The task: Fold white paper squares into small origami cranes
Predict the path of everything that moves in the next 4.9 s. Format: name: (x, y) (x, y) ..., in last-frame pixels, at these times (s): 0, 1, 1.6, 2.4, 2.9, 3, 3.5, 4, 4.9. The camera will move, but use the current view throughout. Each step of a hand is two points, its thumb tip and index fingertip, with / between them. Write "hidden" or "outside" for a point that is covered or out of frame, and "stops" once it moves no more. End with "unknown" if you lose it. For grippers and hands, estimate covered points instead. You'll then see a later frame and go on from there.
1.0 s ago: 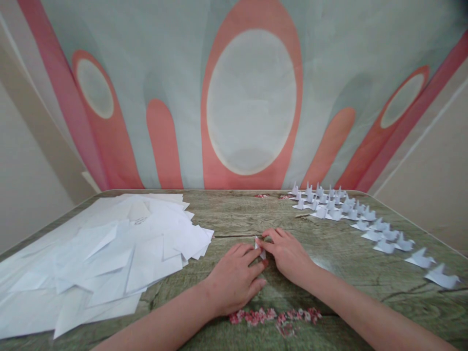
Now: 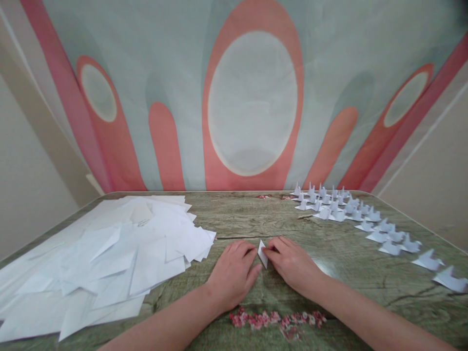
left hand: (260, 268)/(262, 256) (263, 274)/(266, 255) (263, 272)/(269, 255) (258, 272)/(267, 252) (264, 281)/(269, 258) (265, 283)/(269, 257) (267, 285)/(270, 258) (268, 287)/(269, 259) (269, 289)/(269, 259)
right hand: (268, 256)/(264, 255) (270, 259)/(268, 263) (266, 260)/(267, 263) (269, 260)/(265, 261) (271, 264)/(264, 264) (272, 264)/(265, 264) (279, 259)/(263, 253) (274, 258)/(262, 251) (273, 254)/(259, 247)

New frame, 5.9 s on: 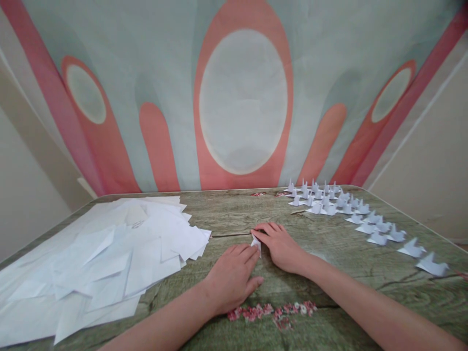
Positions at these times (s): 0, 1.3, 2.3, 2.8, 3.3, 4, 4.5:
left hand: (264, 281)/(264, 254) (260, 252)/(261, 251) (254, 242)/(251, 237) (252, 241)/(251, 241) stops
right hand: (268, 244)/(252, 234) (269, 250)/(258, 251) (260, 241)/(261, 245) stops

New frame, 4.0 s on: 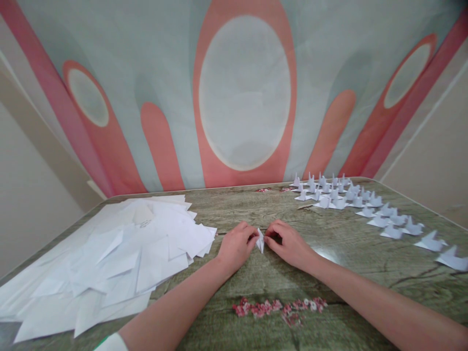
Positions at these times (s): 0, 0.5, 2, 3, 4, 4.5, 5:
left hand: (257, 238)/(258, 239) (257, 238)/(259, 240) (259, 241)/(260, 242) (257, 241)/(258, 234) (251, 249)/(261, 241) (256, 247)/(262, 244) (257, 243)/(254, 243)
right hand: (268, 238)/(268, 240) (269, 238)/(268, 241) (266, 240)/(266, 242) (266, 243)/(260, 241) (266, 247)/(262, 248) (263, 247)/(266, 240) (266, 241)/(268, 244)

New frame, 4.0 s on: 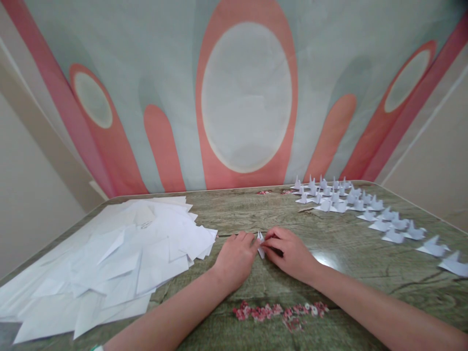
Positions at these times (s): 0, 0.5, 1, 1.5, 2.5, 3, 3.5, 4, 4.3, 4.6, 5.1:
left hand: (252, 251)/(262, 244) (258, 249)/(263, 247) (258, 245)/(255, 246) (259, 242)/(251, 239) (261, 240)/(261, 244) (260, 238)/(261, 243) (261, 240)/(260, 248) (259, 238)/(259, 245) (259, 238)/(257, 243) (257, 235)/(256, 243) (263, 244)/(260, 247)
right hand: (267, 250)/(263, 251) (264, 249)/(267, 242) (267, 244)/(269, 247) (266, 242)/(267, 240) (266, 243)/(265, 247) (267, 243)/(265, 246) (264, 246)/(266, 251) (265, 246)/(269, 253) (263, 246)/(266, 253) (263, 249)/(265, 254) (262, 247)/(269, 257)

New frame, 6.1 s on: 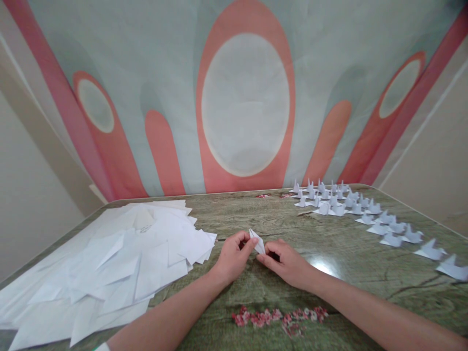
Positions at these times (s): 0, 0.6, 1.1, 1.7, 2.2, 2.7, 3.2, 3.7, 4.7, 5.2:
white origami crane: (257, 243) (256, 241) (261, 247) (258, 249) stops
left hand: (257, 240)/(255, 249) (255, 238)/(251, 248) (260, 245)/(257, 254) (260, 244)/(259, 250) (261, 247)/(259, 254) (263, 247)/(262, 252) (262, 245)/(261, 252) (265, 249)/(261, 252) stops
right hand: (259, 255)/(269, 265) (260, 256)/(269, 265) (265, 246)/(266, 253) (266, 247)/(266, 254) (268, 244)/(263, 242) (269, 247)/(264, 244) (268, 246)/(264, 244) (269, 248)/(263, 245) stops

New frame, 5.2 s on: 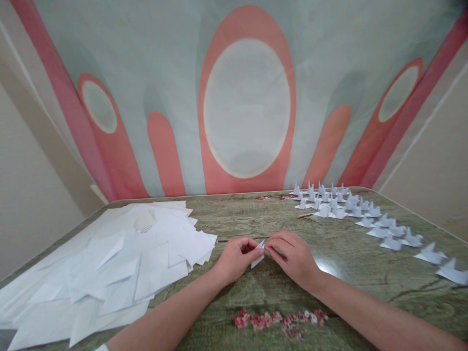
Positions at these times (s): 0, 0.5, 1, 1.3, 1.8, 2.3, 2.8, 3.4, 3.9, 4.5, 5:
white origami crane: (258, 253) (259, 252) (258, 247) (258, 246) (260, 249) (263, 244) (263, 244) (266, 242) (265, 245) (263, 248) (261, 251)
left hand: (266, 251)/(263, 255) (264, 248)/(264, 251) (261, 244)/(261, 249) (262, 244)/(262, 249) (262, 244)/(267, 242) (263, 245)/(264, 243) (267, 251)/(264, 242) (261, 255)/(263, 233) (261, 257)/(267, 249) (262, 259)/(266, 253) (262, 261)/(264, 256)
right hand: (270, 248)/(266, 249) (269, 247)/(266, 250) (268, 249)/(266, 251) (266, 253)/(266, 251) (266, 251)/(265, 252) (269, 245)/(270, 253) (269, 244)/(271, 253) (270, 242)/(270, 250) (268, 245)/(270, 255) (271, 249)/(273, 252) (270, 260)/(265, 258)

